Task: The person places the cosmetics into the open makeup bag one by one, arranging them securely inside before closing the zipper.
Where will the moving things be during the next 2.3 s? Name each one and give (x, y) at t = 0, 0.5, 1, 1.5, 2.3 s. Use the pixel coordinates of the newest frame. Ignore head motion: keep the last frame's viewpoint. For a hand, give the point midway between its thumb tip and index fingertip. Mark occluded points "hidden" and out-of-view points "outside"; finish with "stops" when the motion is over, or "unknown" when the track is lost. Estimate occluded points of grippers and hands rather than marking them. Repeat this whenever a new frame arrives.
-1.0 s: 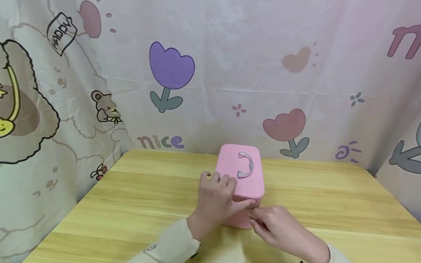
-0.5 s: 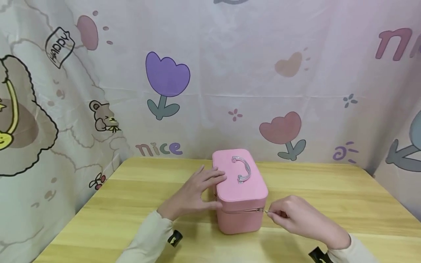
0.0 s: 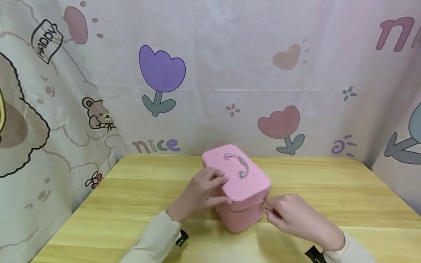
left hand: (226, 193) (245, 193) (260, 184) (257, 196) (214, 176)
right hand: (270, 217) (255, 220) (254, 206) (280, 175) unknown

